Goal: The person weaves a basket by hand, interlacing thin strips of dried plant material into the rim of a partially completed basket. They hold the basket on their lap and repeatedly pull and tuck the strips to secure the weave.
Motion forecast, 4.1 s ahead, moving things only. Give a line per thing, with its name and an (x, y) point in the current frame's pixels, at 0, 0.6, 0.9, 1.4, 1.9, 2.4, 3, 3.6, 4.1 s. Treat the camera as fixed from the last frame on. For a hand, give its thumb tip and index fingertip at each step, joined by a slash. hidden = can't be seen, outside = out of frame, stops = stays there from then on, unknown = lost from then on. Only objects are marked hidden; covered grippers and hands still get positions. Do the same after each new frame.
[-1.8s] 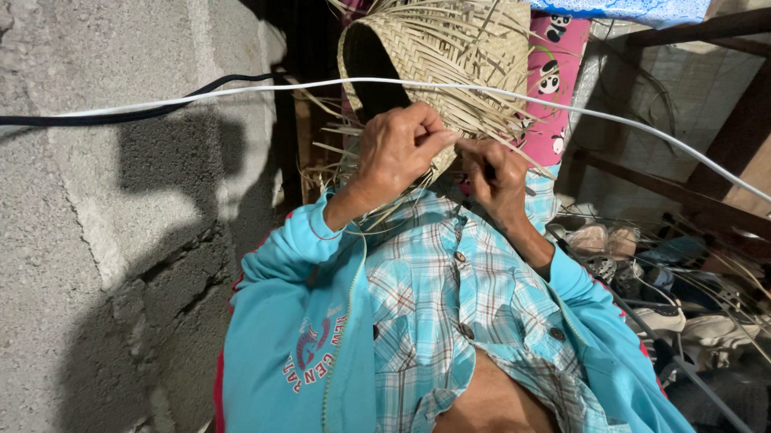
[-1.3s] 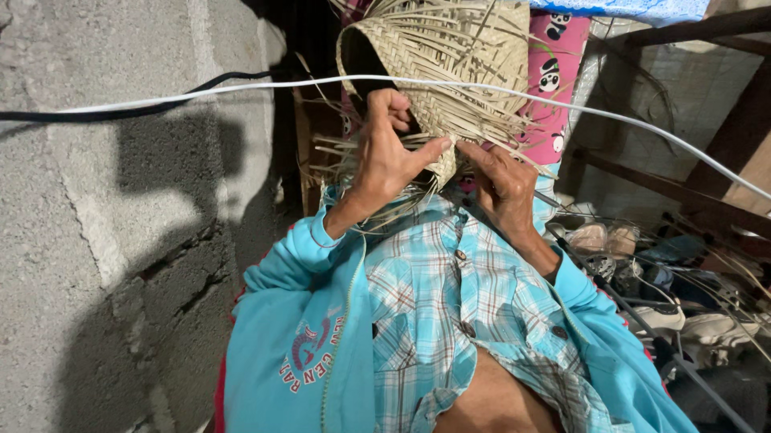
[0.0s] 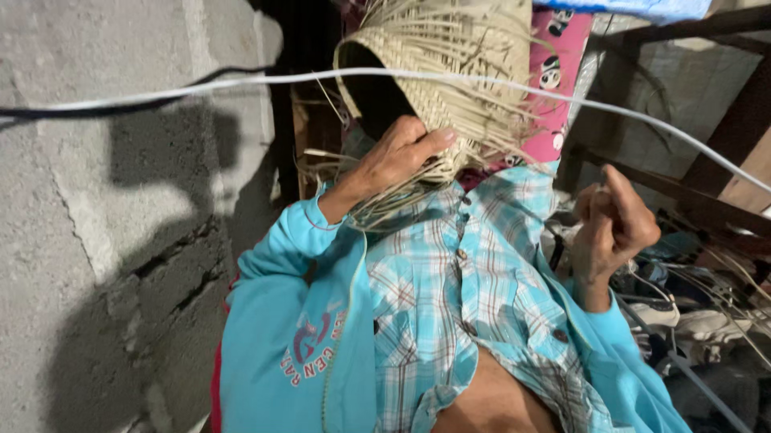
left hand: (454, 136)/(416, 155) (452, 130)/(434, 160) (452, 132)/(435, 162) (448, 130)/(443, 154) (439, 151)/(432, 147) (420, 136)/(410, 139) (447, 165)/(447, 154) (442, 146)/(434, 142) (440, 144)/(436, 142)
right hand: (603, 192)/(614, 168) (499, 187)/(470, 153) (500, 184)/(470, 151) (480, 176)/(465, 150) (471, 159)/(472, 152) (469, 158)/(470, 150) (475, 158)/(471, 148) (470, 159)/(474, 153) (472, 159)/(475, 155)

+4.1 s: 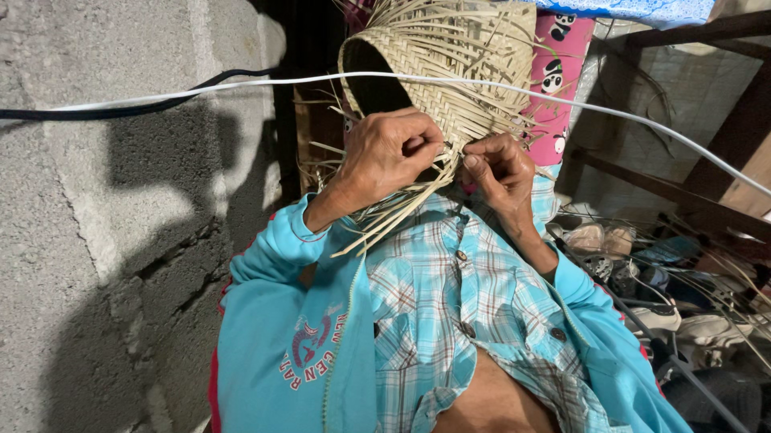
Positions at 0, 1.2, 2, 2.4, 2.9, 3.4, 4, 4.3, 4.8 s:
thin metal weaving tool: hidden hidden hidden hidden (576, 214) (556, 206) (535, 189) stops
left hand: (438, 144)/(434, 143) (442, 143)/(445, 145) (450, 147)/(452, 139) (454, 167)/(453, 151) (447, 137)/(452, 135) (442, 137)/(438, 144) (439, 134)/(444, 145) (443, 144)/(448, 125) (447, 143)/(438, 140)
right hand: (470, 159)/(474, 155) (481, 183)/(456, 149) (532, 201)/(514, 162) (566, 215)/(547, 180) (503, 186)/(478, 160) (486, 180)/(464, 145) (467, 165)/(462, 148) (469, 168)/(463, 148) (472, 155)/(472, 149)

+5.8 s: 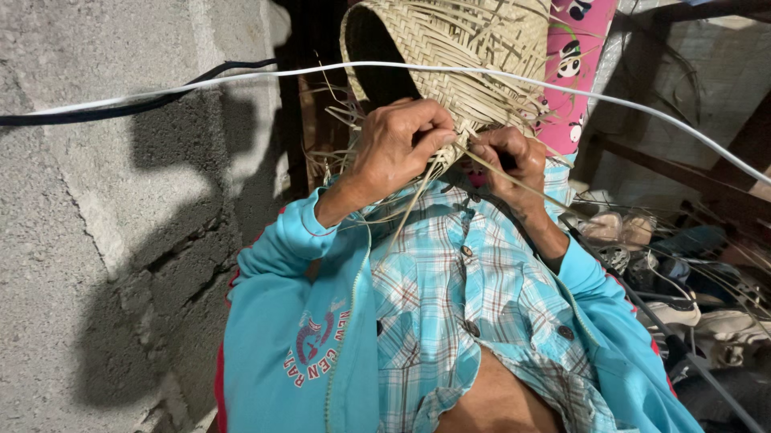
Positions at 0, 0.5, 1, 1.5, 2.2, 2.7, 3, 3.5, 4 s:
thin metal weaving tool: hidden hidden hidden hidden (523, 160) (569, 206) (556, 195) stops
left hand: (454, 135)/(446, 128) (436, 109)/(421, 111) (445, 119)/(438, 142) (462, 136)/(437, 152) (462, 135)/(446, 153) (459, 130)/(447, 142) (458, 134)/(442, 153) (435, 146)/(424, 143) (398, 171)/(408, 163)
right hand: (477, 145)/(481, 144) (491, 163)/(477, 133) (511, 188)/(498, 152) (582, 164)/(589, 140) (509, 185)/(484, 150) (492, 177)/(475, 144) (485, 166)/(477, 148) (476, 161)/(476, 152) (482, 160)/(479, 148)

